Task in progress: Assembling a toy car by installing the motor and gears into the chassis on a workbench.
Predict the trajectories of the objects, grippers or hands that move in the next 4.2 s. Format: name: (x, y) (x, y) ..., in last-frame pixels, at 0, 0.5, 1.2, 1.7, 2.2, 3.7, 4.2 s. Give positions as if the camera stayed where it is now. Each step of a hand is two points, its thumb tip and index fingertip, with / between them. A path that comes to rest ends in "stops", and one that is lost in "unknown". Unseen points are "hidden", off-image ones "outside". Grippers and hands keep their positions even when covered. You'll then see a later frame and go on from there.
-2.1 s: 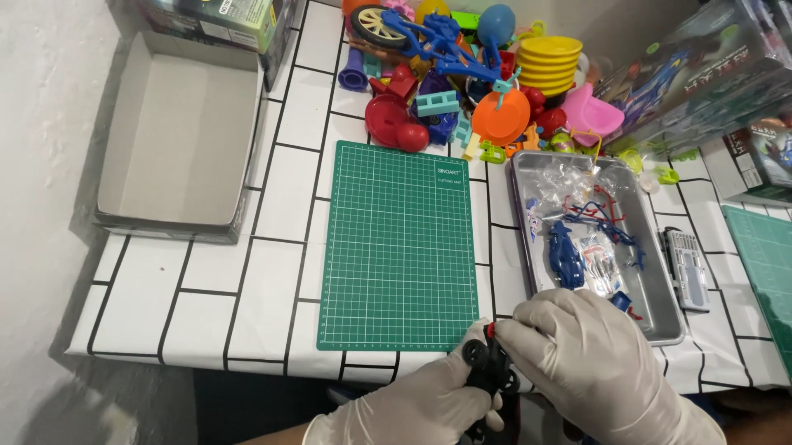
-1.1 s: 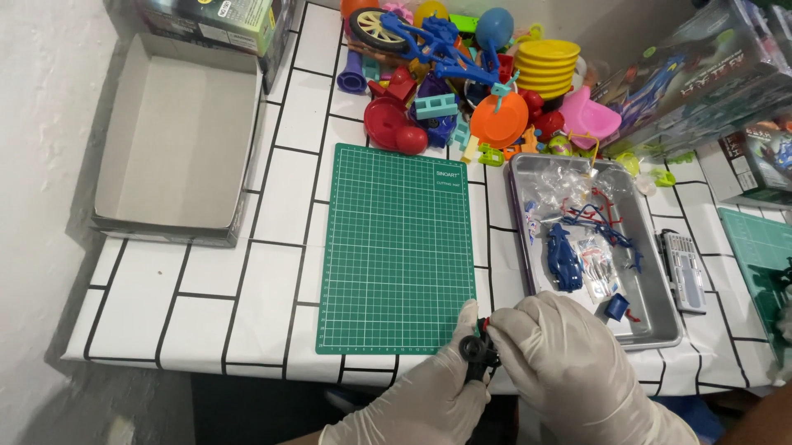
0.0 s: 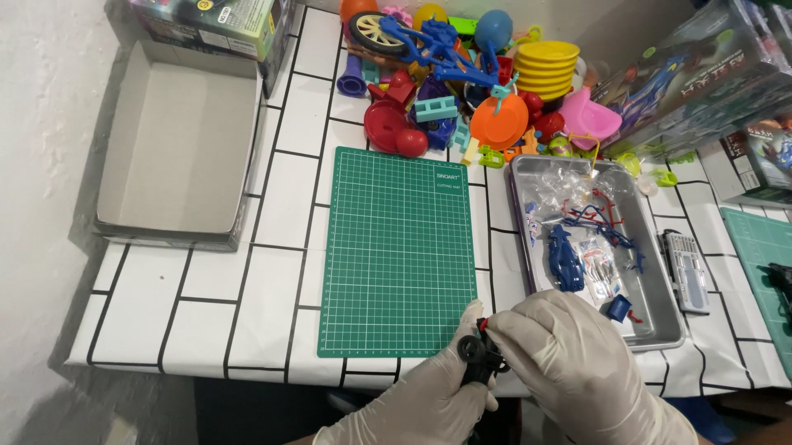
black toy car chassis: (479, 367) (479, 366) (475, 368) (473, 364) (367, 341) (446, 289) (429, 290)
left hand: (482, 390)/(472, 304) (472, 375)/(481, 315) (471, 382)/(503, 363) (481, 385)/(506, 360) (359, 344)/(375, 343) (425, 247)/(461, 274) (414, 250)/(448, 276)
right hand: (493, 321)/(498, 315) (494, 322)/(500, 317) (494, 340)/(483, 310) (499, 329)/(496, 304) (604, 325)/(602, 313) outside outside

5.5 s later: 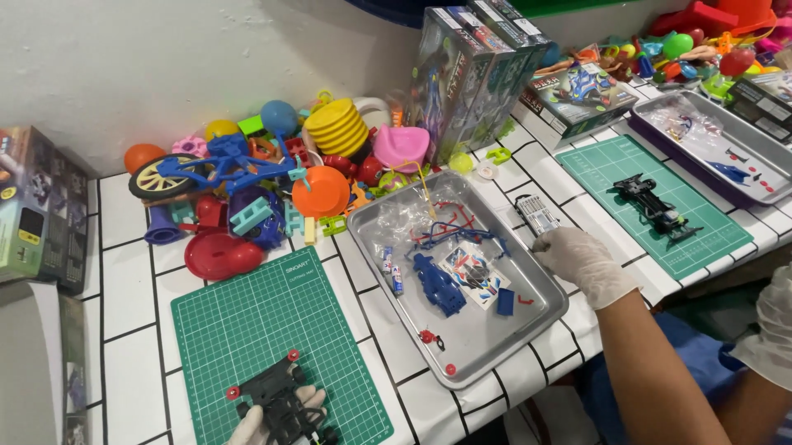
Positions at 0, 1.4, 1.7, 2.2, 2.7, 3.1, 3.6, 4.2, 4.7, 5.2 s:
black toy car chassis: (285, 408) outside outside outside outside outside outside stops
blue-handled screwdriver: hidden (332, 417) (338, 402) (361, 400) (332, 420) (287, 435) (276, 433) (265, 426) (266, 428) (280, 429)
left hand: (257, 400)/(307, 391) outside/(230, 416) outside/(241, 402) (256, 439)/(275, 383) outside/(250, 397) outside/(213, 424) outside/(241, 408) outside/(245, 400) stops
right hand: (536, 254)/(532, 255) (336, 437)/(313, 395) (340, 417)/(317, 375) (354, 412)/(333, 372) (342, 401)/(307, 389) (301, 415)/(267, 413) (298, 417)/(258, 417) (294, 422)/(249, 409) (295, 425)/(251, 410) (297, 427)/(257, 405)

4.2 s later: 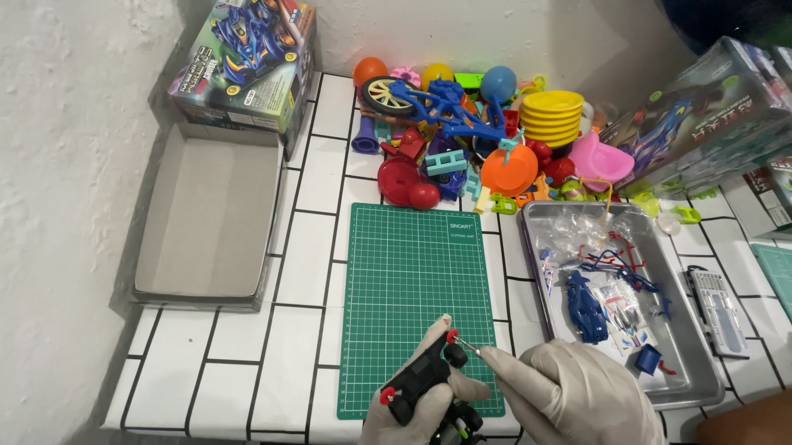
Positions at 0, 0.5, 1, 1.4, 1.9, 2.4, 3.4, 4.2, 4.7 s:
black toy car chassis: (428, 389) (427, 391) (427, 392) (428, 391) (435, 387) (439, 394) (434, 384) (463, 412) (459, 422)
blue-handled screwdriver: (488, 360) (487, 362) (499, 369) (511, 371) (480, 348) (492, 353) (553, 369) (529, 404) (505, 404)
left hand: (445, 377)/(438, 325) (444, 378)/(437, 323) (446, 378)/(440, 325) (445, 382)/(440, 326) (421, 358)/(437, 342) (459, 384)/(456, 325) (453, 366)/(463, 339) (409, 352)/(467, 333) (425, 364)/(476, 338)
right hand: (507, 369)/(488, 339) (507, 373)/(489, 341) (507, 375)/(491, 339) (510, 381)/(496, 339) (530, 367)/(494, 337) (524, 379)/(503, 338) (538, 375)/(521, 349) (537, 410)/(503, 367) (537, 413)/(498, 376)

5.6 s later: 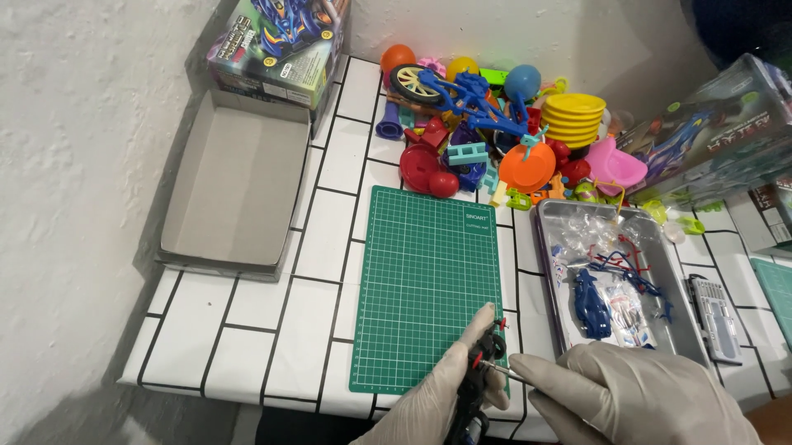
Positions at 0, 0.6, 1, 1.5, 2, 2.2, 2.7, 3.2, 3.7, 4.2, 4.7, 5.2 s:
black toy car chassis: (474, 393) (475, 390) (476, 393) (474, 385) (471, 371) (472, 368) (472, 366) (448, 336) (426, 265) (427, 267) (437, 280) (438, 289)
blue-handled screwdriver: (520, 378) (508, 372) (519, 380) (550, 390) (545, 386) (549, 378) (527, 376) (564, 326) (496, 214) (480, 237) (469, 240) (471, 244)
left hand: (486, 319)/(505, 352) (478, 312)/(495, 353) (468, 350)/(488, 307) (460, 348)/(480, 296) (457, 343)/(475, 293) (455, 335)/(475, 289) (455, 338)/(476, 288) (413, 269)/(471, 266) (402, 191)/(447, 230) (412, 195)/(463, 229) (434, 219)/(478, 238) (445, 227)/(475, 262)
right hand: (554, 393)/(517, 345) (557, 406)/(536, 367) (547, 400)/(521, 363) (524, 414)/(507, 347) (525, 394)/(497, 357) (523, 386)/(495, 363) (517, 356)/(492, 377) (537, 292)/(513, 290) (492, 212)/(482, 208) (462, 229)/(462, 218) (445, 237)/(448, 219) (444, 242)/(443, 223)

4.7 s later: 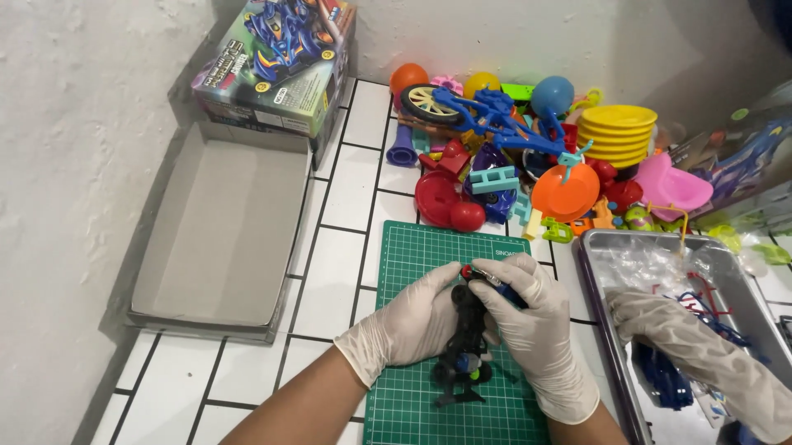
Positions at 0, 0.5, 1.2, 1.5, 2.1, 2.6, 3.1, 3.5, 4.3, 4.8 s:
black toy car chassis: (467, 337) (468, 350) (463, 343) (466, 339) (451, 313) (455, 312) (464, 326) (461, 321) (450, 300) (460, 320)
blue-handled screwdriver: (505, 289) (508, 295) (513, 303) (525, 302) (549, 287) (543, 286) (533, 297) (567, 280) (513, 296) hidden
left hand: (459, 263)/(514, 283) (474, 272)/(514, 314) (471, 275)/(505, 316) (469, 273)/(509, 307) (448, 254)/(484, 269) (450, 253)/(489, 268) (462, 261)/(506, 281) (459, 263)/(498, 276) (429, 240)/(480, 251) (450, 257)/(494, 281)
right hand: (474, 285)/(478, 263) (473, 292)/(471, 269) (487, 295)/(476, 276) (508, 293)/(492, 281) (529, 285)/(519, 244) (522, 276)/(511, 246) (511, 285)/(496, 244) (543, 272)/(534, 235) (499, 299)/(499, 282) (506, 275)/(506, 257)

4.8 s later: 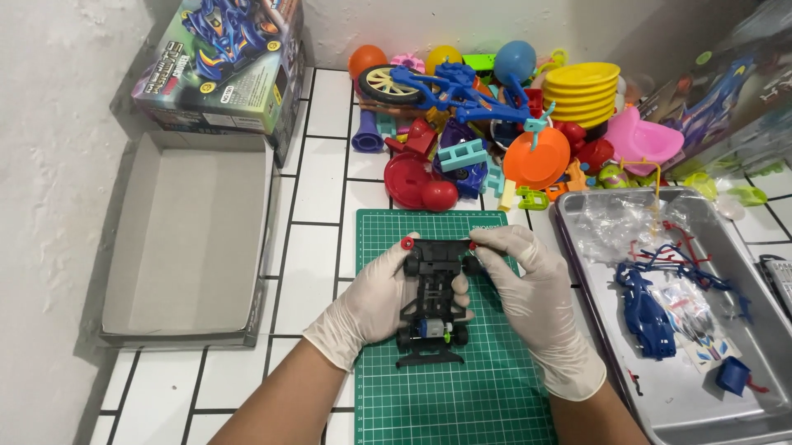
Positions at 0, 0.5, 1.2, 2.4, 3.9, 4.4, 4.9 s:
black toy car chassis: (434, 299) (430, 302) (426, 293) (440, 306) (454, 266) (445, 238) (438, 308)
left hand: (418, 238)/(464, 257) (419, 237)/(462, 260) (413, 230)/(464, 254) (429, 239)/(471, 263) (436, 259)/(443, 254) (415, 242)/(435, 242) (420, 246)/(461, 260)
right hand: (475, 249)/(471, 231) (472, 253)/(467, 232) (509, 255)/(492, 237) (487, 252)/(484, 208) (490, 228)/(492, 213) (502, 233)/(489, 224) (473, 254)/(467, 250)

